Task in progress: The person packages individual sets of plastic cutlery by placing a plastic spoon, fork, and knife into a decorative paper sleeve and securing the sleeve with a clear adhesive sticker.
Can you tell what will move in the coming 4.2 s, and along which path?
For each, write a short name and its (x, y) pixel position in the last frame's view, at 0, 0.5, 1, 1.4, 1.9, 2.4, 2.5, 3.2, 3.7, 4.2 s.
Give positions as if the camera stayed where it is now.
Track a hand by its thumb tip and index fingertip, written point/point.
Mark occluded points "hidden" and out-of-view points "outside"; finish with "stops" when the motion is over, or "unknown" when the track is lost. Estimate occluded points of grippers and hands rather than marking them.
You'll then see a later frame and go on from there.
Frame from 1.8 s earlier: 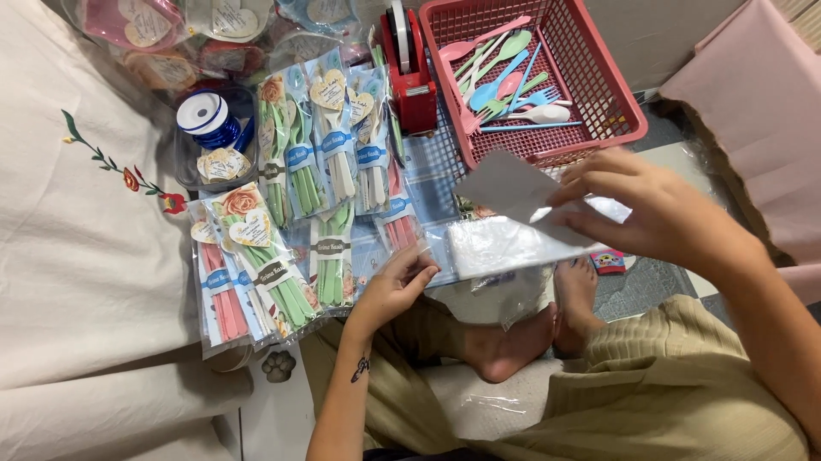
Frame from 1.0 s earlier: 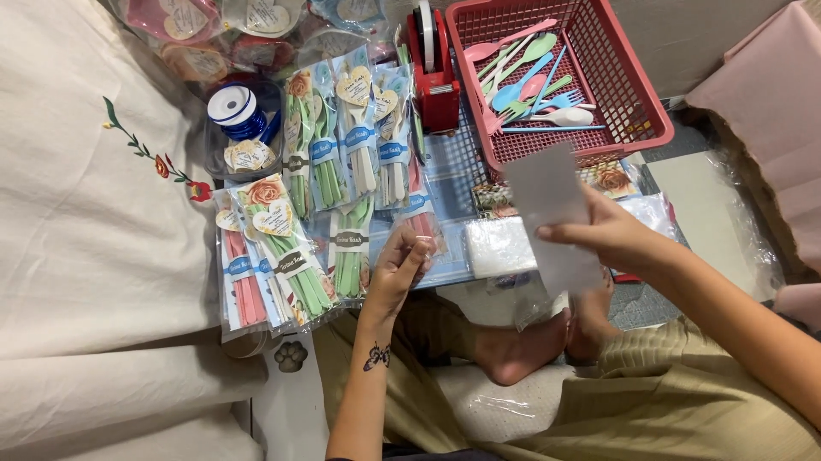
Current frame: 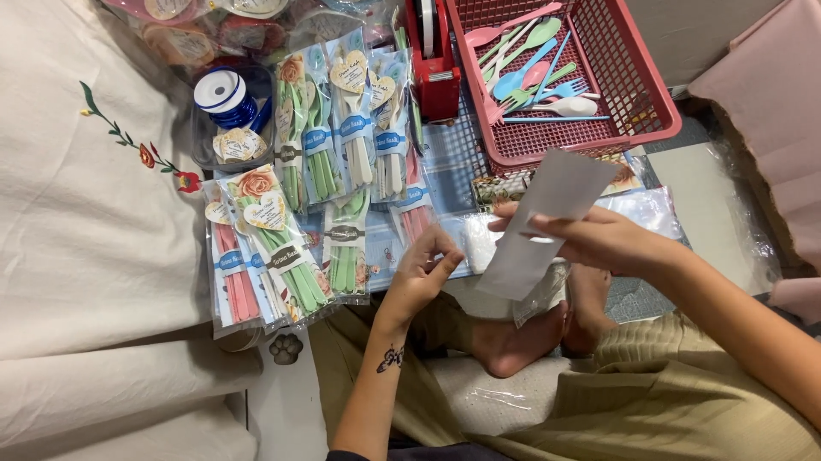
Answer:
floral paper sleeve card: (545, 224) (570, 243) (577, 245) (574, 260) (574, 260) (575, 262) (579, 256) (565, 255) (519, 252) (468, 256)
clear plastic bag: (434, 241) (438, 248) (438, 251) (436, 254) (439, 254) (441, 257) (443, 261) (453, 259) stops
left hand: (464, 252)/(456, 258) (448, 249)/(447, 258) (446, 250)/(441, 263) (448, 251)/(447, 260) (458, 258)/(455, 270) (463, 264)/(458, 276) (467, 266)/(462, 280) (473, 262)/(498, 278) (462, 257)/(459, 251) (461, 252)/(472, 246)
right hand: (531, 218)/(501, 212) (538, 285)/(518, 197) (552, 292)/(560, 248) (575, 288)/(572, 275) (574, 292)/(571, 272) (561, 300)/(575, 270) (563, 293)/(569, 259) (532, 284)/(533, 258) (566, 273)/(515, 261) (555, 277)/(543, 242)

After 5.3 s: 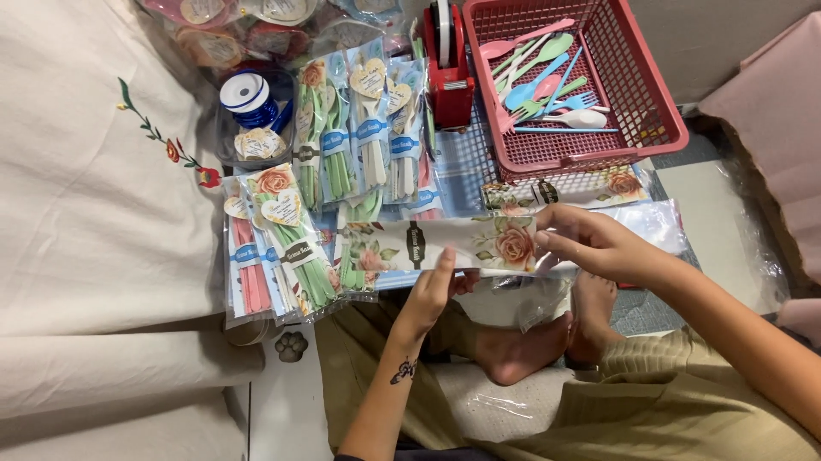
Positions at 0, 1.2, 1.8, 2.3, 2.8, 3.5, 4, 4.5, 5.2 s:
floral paper sleeve card: (441, 245) (320, 304) (274, 343) (282, 340) (308, 277) (387, 271) (350, 324) (332, 320) (410, 308)
clear plastic bag: (441, 245) (328, 301) (286, 338) (293, 335) (319, 272) (399, 267) (362, 320) (344, 316) (423, 306)
heart-shaped tag: (258, 143) (258, 143) (258, 143) (257, 139) (423, 180) (532, 208) (411, 198) (255, 144) (255, 144)
left hand: (451, 246)/(486, 282) (284, 316)/(323, 301) (220, 365)/(257, 348) (230, 360)/(260, 342) (264, 296)/(291, 278) (336, 285)/(365, 275) (297, 341)/(314, 314) (284, 335)/(302, 318) (365, 312)/(389, 302)
right hand: (537, 238)/(524, 238) (394, 256)/(404, 255) (224, 156)/(238, 164) (223, 135)/(235, 135) (408, 192)/(388, 174) (549, 206)/(531, 185) (414, 203)/(399, 195) (424, 78)/(419, 73) (558, 100)/(504, 86)

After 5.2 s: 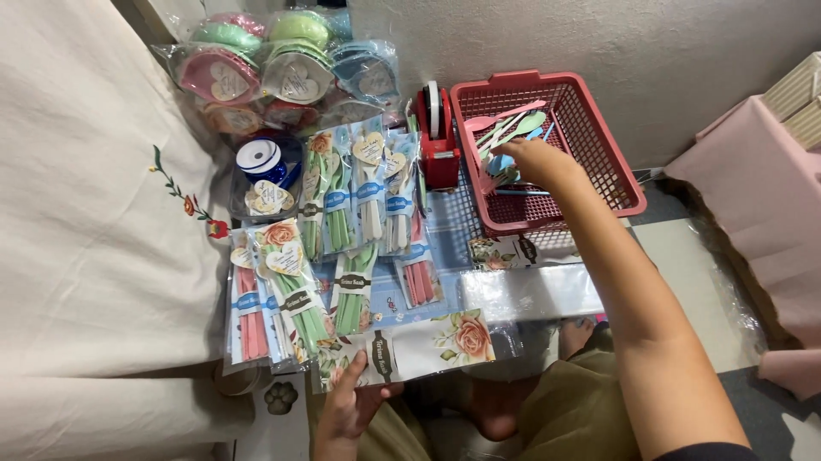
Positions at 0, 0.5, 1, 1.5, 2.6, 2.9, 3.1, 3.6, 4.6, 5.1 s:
floral paper sleeve card: (405, 351) (399, 325) (427, 274) (426, 274) (425, 276) (425, 274) (424, 275) (434, 280) (436, 281) (421, 282)
clear plastic bag: (418, 350) (412, 321) (438, 271) (437, 271) (438, 272) (438, 270) (437, 271) (445, 277) (446, 279) (431, 281)
blue plastic spoon: (511, 156) (532, 142) (609, 206) (596, 227) (600, 235) (603, 233) (606, 232) (557, 254) (476, 274) (448, 281)
left hand: (363, 353)/(385, 345) (363, 330)/(377, 314) (393, 285)/(409, 274) (390, 285)/(406, 275) (393, 285)/(408, 273) (393, 285)/(408, 273) (394, 284)/(411, 275) (407, 288)/(419, 280) (400, 284)/(420, 282) (409, 279)/(431, 315)
right hand: (538, 165)/(492, 152) (534, 143)/(529, 131) (675, 200)/(675, 192) (657, 221)/(658, 214) (660, 228)/(665, 227) (662, 225)/(667, 224) (665, 224)/(670, 224) (610, 245)/(619, 240) (521, 260)/(512, 258) (508, 274)/(503, 270)

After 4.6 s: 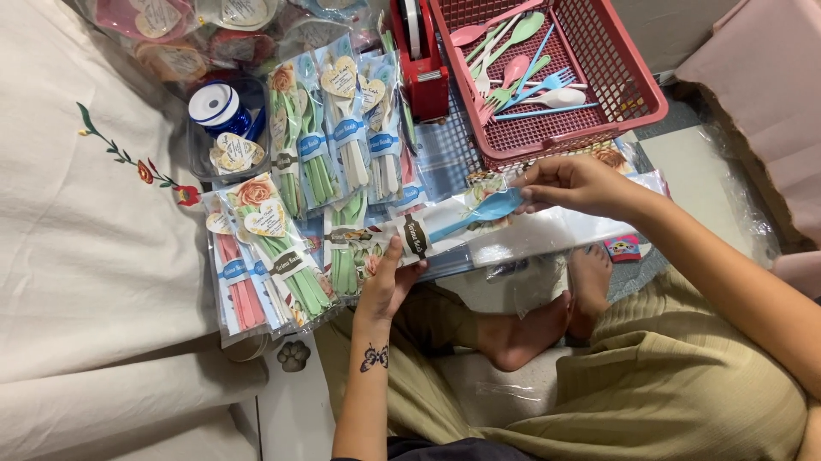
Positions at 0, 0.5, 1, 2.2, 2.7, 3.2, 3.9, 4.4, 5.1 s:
floral paper sleeve card: (434, 228) (417, 232) (406, 229) (421, 232) (425, 233) (420, 228) (421, 228) (414, 223) (415, 225)
clear plastic bag: (444, 224) (429, 229) (419, 226) (433, 230) (436, 231) (433, 224) (434, 225) (428, 218) (428, 219)
blue plastic spoon: (477, 215) (446, 227) (429, 228) (420, 237) (416, 245) (412, 240) (412, 240) (407, 235) (405, 236)
blue plastic fork: (538, 90) (538, 90) (538, 90) (538, 90) (538, 90) (538, 90) (538, 90) (578, 76) (621, 151)
left hand: (394, 237)/(416, 231) (404, 230)/(432, 265) (393, 241)/(423, 261) (371, 239)/(412, 243) (377, 238)/(415, 246) (363, 240)/(425, 262) (370, 236)/(428, 255) (367, 237)/(396, 235) (367, 237)/(404, 245)
right hand: (526, 193)/(517, 192) (514, 212)/(507, 207) (521, 224)/(492, 203) (511, 229)/(489, 224) (501, 251)/(471, 227) (541, 212)/(536, 212) (566, 85)/(543, 69) (631, 57)/(631, 54) (695, 132)/(685, 136)

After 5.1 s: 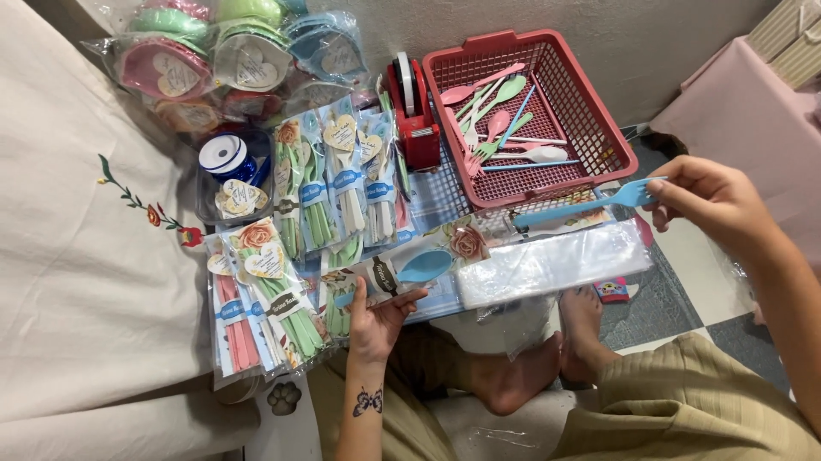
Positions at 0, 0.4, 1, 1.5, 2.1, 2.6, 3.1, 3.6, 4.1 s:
floral paper sleeve card: (405, 268) (413, 264) (419, 273) (424, 279) (421, 283) (413, 282) (416, 285) stops
clear plastic bag: (418, 262) (425, 261) (428, 270) (435, 276) (431, 281) (425, 279) (428, 283) stops
blue plastic spoon: (396, 278) (405, 279) (416, 285) (414, 288) (412, 291) (402, 290) (406, 293) stops
blue plastic fork: (590, 205) (493, 246) (449, 267) (443, 283) (413, 289) (404, 288) (409, 291) stops
blue plastic chopsticks: (530, 165) (530, 165) (530, 165) (530, 165) (530, 165) (530, 165) (520, 165) (527, 136) (506, 123)
left hand: (360, 279)/(395, 286) (373, 279)/(400, 269) (381, 292)/(414, 282) (378, 288)/(423, 290) (382, 288)/(421, 285) (368, 285)/(407, 294) (372, 286)/(413, 292) (373, 287)/(419, 289) (373, 285)/(422, 290)
right hand: (654, 190)/(646, 193) (554, 229)/(557, 236) (511, 246)/(506, 248) (515, 261)/(513, 261) (472, 278)/(472, 238) (560, 212)/(560, 214) (541, 159)/(532, 161) (555, 137)/(549, 140) (550, 103)/(530, 91)

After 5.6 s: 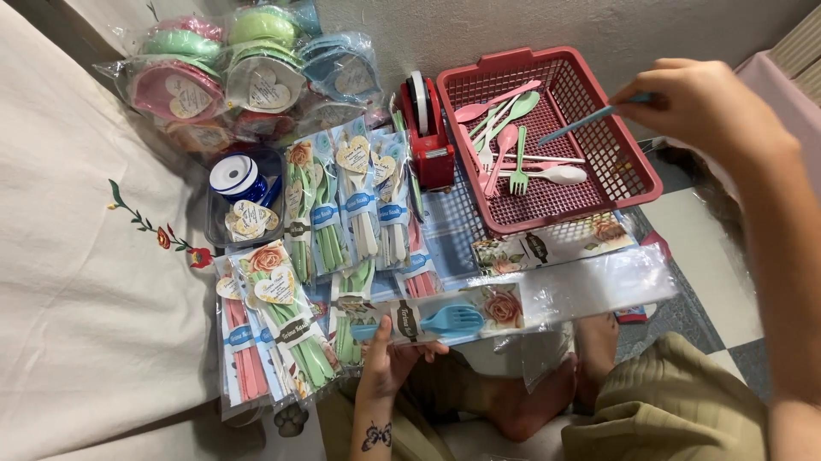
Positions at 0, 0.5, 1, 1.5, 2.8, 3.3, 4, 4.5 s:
floral paper sleeve card: (432, 318) (423, 306) (430, 307) (427, 310) (444, 315) (443, 316) (448, 316) (456, 317)
clear plastic bag: (445, 315) (437, 303) (443, 305) (440, 307) (456, 313) (455, 314) (459, 313) (469, 315)
blue plastic spoon: (422, 325) (414, 315) (420, 318) (417, 319) (435, 325) (435, 324) (436, 323) (446, 324)
blue plastic fork: (425, 323) (417, 312) (423, 315) (420, 316) (438, 323) (437, 323) (439, 321) (448, 323)
blue plastic chopsticks: (593, 119) (629, 262) (624, 292) (606, 282) (507, 291) (498, 294) (463, 306) (454, 306)
left hand: (385, 317)/(430, 323) (377, 315)/(414, 323) (385, 316)/(423, 314) (378, 317)/(418, 310) (404, 318)/(444, 341) (406, 318)/(444, 343) (401, 321)/(441, 332) (409, 320)/(451, 339)
right hand: (620, 113)/(619, 104) (736, 274)/(712, 254) (712, 303)/(688, 289) (692, 291)/(662, 280) (562, 291)/(551, 277) (569, 282)/(565, 275) (533, 300)/(529, 272) (520, 309)/(516, 291)

